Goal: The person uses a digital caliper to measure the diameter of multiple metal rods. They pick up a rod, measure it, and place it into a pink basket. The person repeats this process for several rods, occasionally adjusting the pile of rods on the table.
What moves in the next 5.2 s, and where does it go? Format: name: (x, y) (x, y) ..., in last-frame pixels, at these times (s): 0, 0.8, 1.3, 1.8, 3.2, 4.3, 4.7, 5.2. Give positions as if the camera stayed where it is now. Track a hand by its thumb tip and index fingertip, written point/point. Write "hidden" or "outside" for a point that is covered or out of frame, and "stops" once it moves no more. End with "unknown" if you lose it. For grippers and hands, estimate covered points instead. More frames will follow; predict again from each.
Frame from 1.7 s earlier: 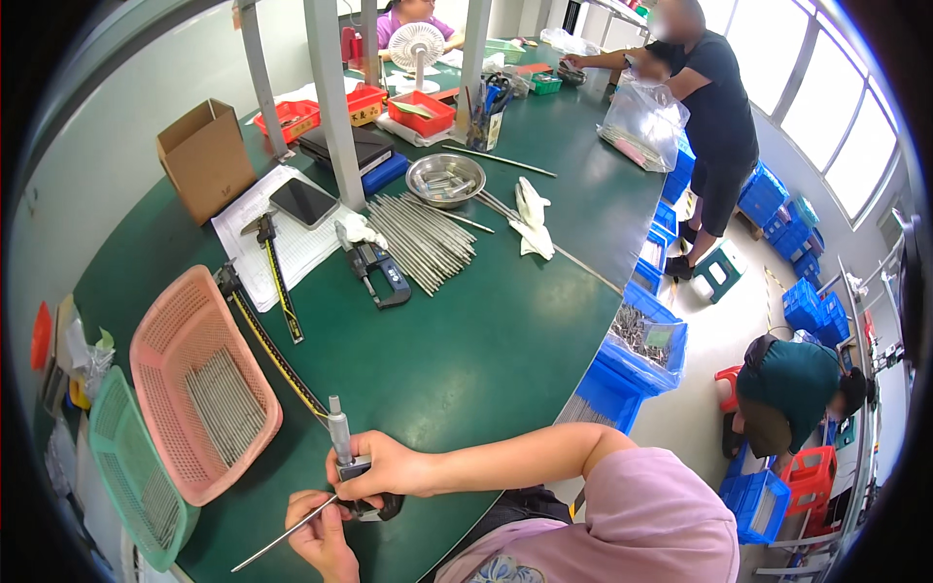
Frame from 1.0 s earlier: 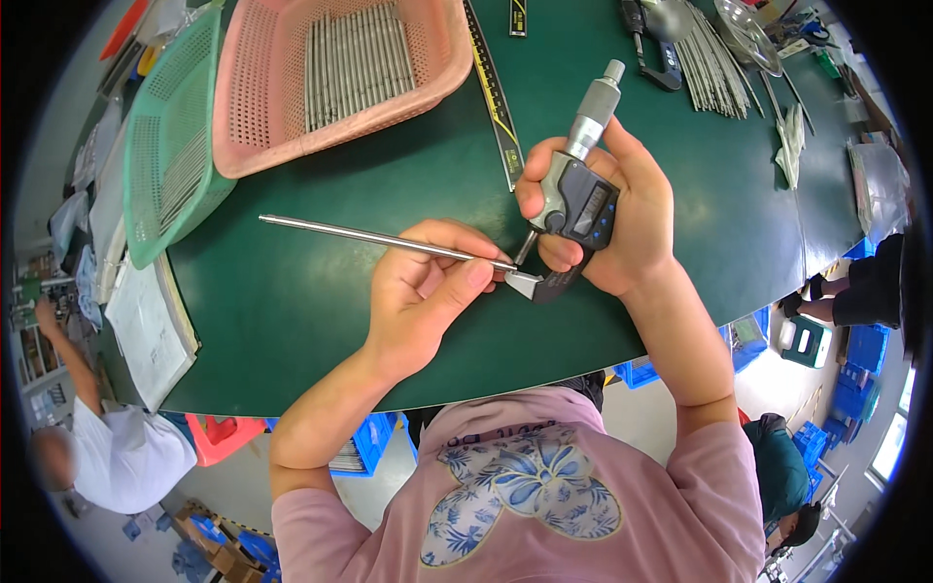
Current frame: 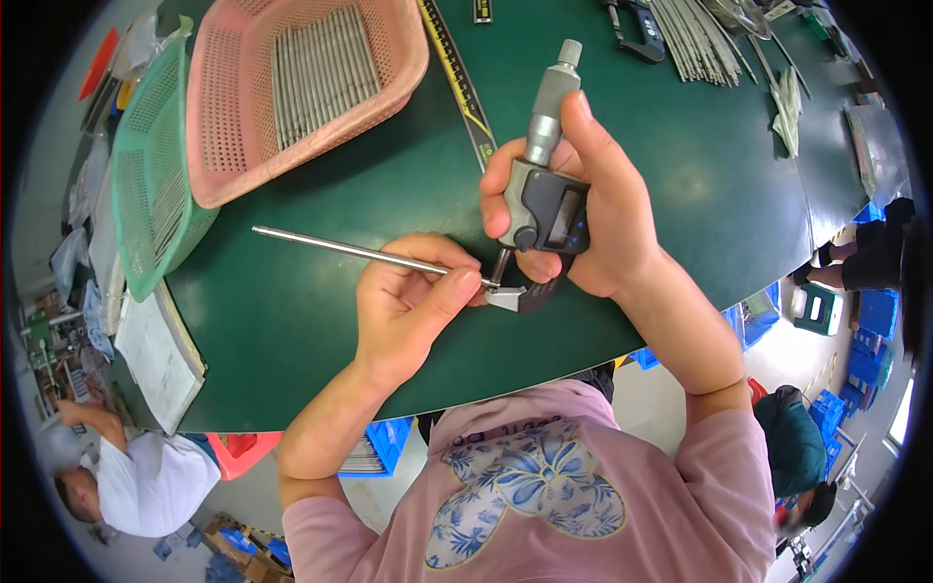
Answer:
thin steel rod: (376, 255) (382, 262) (377, 266) (380, 268) (376, 266) (376, 283) stops
left hand: (470, 280)/(466, 257) (476, 287)/(465, 262) (471, 286)/(458, 260) (480, 300)/(469, 272) (475, 288)/(462, 269) (474, 297)/(459, 270) (475, 311)/(458, 276) (473, 312)/(460, 277)
right hand: (578, 95)/(494, 189) (572, 91)/(493, 190) (567, 103)/(487, 185) (572, 92)/(488, 192) (568, 97)/(486, 190) (557, 104)/(483, 197) (552, 102)/(487, 210) unknown

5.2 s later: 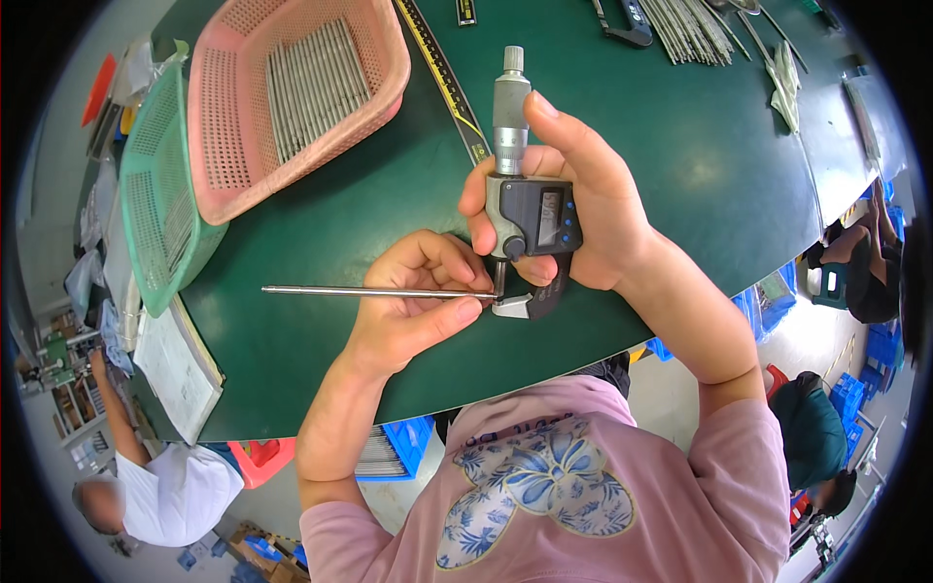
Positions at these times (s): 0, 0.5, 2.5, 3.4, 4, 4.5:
gray and black digital micrometer: (524, 201) (524, 200) (450, 261) (789, 55) (614, 73) (506, 141)
thin steel rod: (379, 291) (380, 291) (332, 225) (757, 39) hidden hidden
left hand: (474, 310)/(460, 277) (473, 305)/(459, 280) (393, 243)/(436, 212) (232, 379)/(228, 360) (259, 111)/(254, 121) (273, 65)/(268, 84)

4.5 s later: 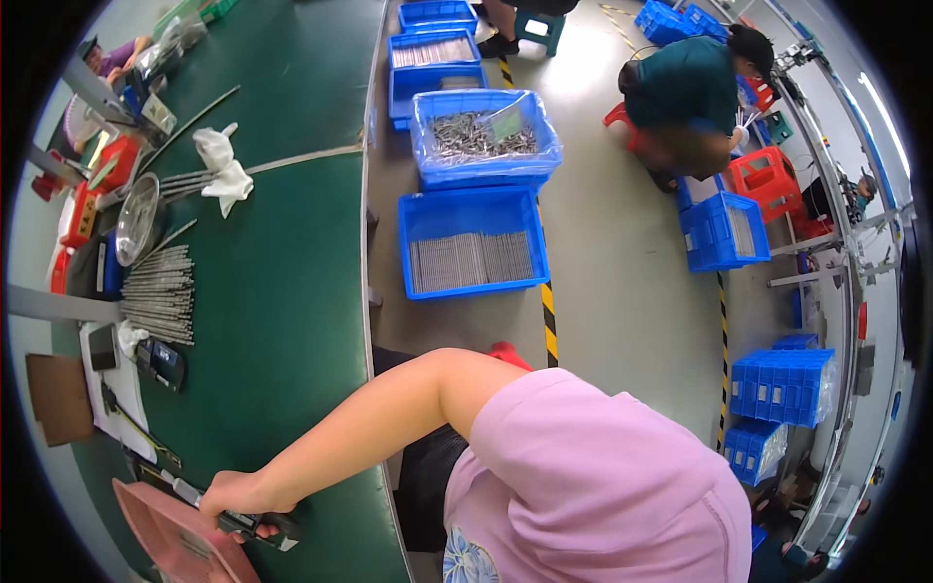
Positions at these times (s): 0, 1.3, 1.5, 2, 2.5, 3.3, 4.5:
gray and black digital micrometer: (233, 517) (255, 548) (244, 522) (249, 526) stops
left hand: (192, 547)/(204, 551) (283, 581)/(272, 582) (291, 570)/(281, 569) (303, 562)/(289, 563) (305, 563)/(291, 562) (302, 563)/(295, 558) (306, 563)/(301, 559)
right hand: (214, 526)/(231, 531) (263, 563)/(269, 553) (190, 488)/(244, 534) (197, 488)/(243, 539) (192, 491)/(250, 544) (197, 491)/(254, 541) (201, 504)/(257, 545)

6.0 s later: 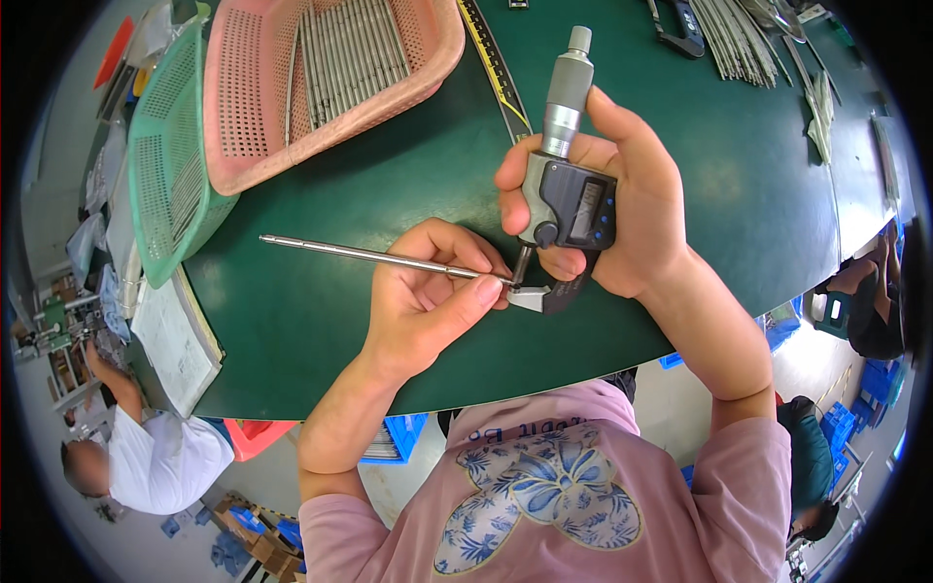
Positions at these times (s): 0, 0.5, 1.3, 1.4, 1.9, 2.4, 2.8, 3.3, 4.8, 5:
gray and black digital micrometer: (563, 188) (565, 185) (481, 259) (502, 257) (831, 220) (837, 118) (851, 136) (781, 193) (566, 179) (565, 178)
thin steel rod: (388, 258) (393, 257) (346, 271) (344, 253) (814, 81) (809, 77) hidden hidden hidden hidden
thin steel rod: (290, 82) (290, 82) (290, 82) (290, 82) (290, 82) (290, 82) (290, 82) hidden (387, 226) (392, 228)
left hand: (494, 282)/(480, 263) (493, 283)/(478, 263) (418, 261)/(434, 273) (432, 253)/(443, 273) (613, 229)/(591, 214) (224, 311)/(235, 309) (245, 136)/(249, 139) (328, 88)/(325, 80) (400, 223)/(419, 228) (400, 224)/(419, 230)
right hand: (598, 89)/(513, 181) (605, 81)/(509, 184) (476, 312)/(477, 253) (477, 314)/(478, 255) (825, 201)/(814, 185) (827, 112)/(828, 119) (834, 112)/(835, 126) (755, 198)/(756, 181) (614, 78)/(512, 163) (618, 76)/(509, 163)

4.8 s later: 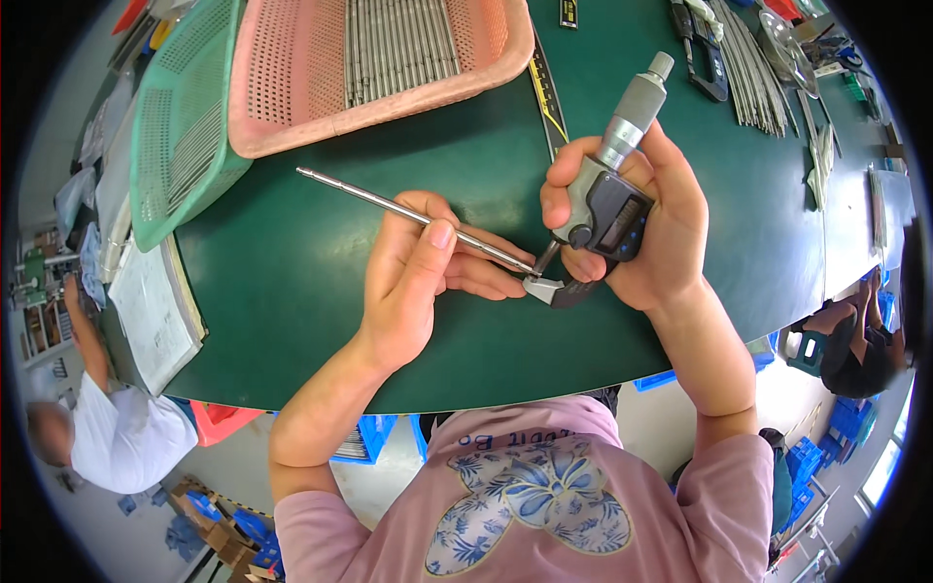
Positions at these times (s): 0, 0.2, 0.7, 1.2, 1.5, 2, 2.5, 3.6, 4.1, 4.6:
thin steel rod: (417, 217) (422, 220) (422, 218) (423, 219) (427, 222) (413, 229) (402, 234) (411, 239) (415, 237) (409, 254)
left hand: (437, 215)/(450, 223) (437, 216)/(449, 225) (439, 216)/(454, 228) (437, 217)/(454, 227) (447, 230)/(448, 225) (500, 276)/(490, 246) (506, 279)/(488, 249) (506, 279)/(494, 253) (507, 272)/(492, 252) (504, 294)/(488, 262)
right hand: (658, 112)/(558, 174) (664, 112)/(557, 174) (662, 111)/(557, 185) (672, 108)/(561, 188) (660, 104)/(560, 184) (660, 108)/(551, 188) (661, 111)/(550, 185) (646, 113)/(554, 187) (636, 114)/(544, 183) (636, 116)/(542, 194)

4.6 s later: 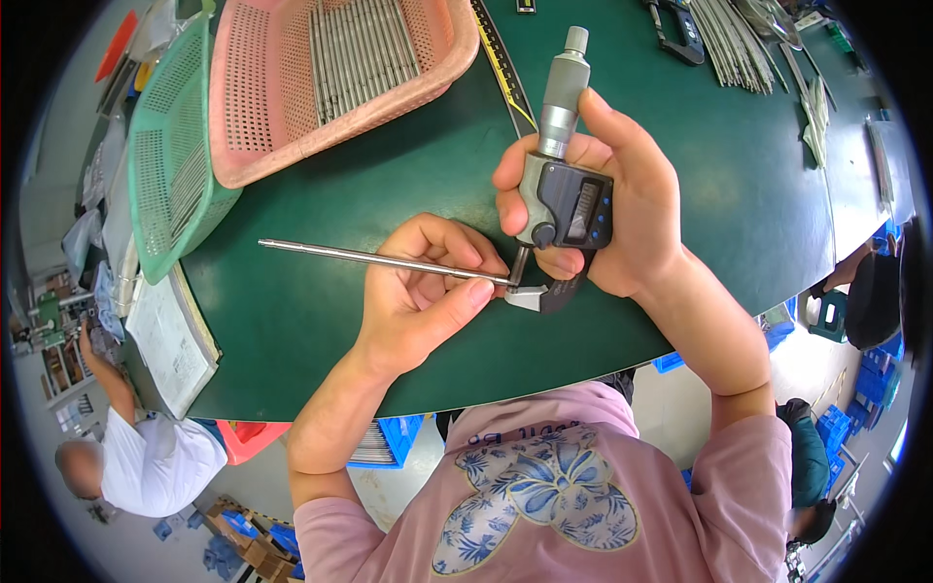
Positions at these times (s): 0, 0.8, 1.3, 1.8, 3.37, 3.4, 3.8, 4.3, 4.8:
thin steel rod: (388, 259) (381, 263) (384, 258) (384, 257) (386, 267) (386, 267) (385, 270) (390, 268) (370, 299)
left hand: (486, 289)/(466, 258) (487, 291)/(470, 265) (488, 285)/(472, 263) (489, 281)/(474, 263) (487, 297)/(465, 270) (488, 297)/(465, 271) (489, 300)/(467, 274) (484, 288)/(467, 273) (478, 308)/(460, 279)

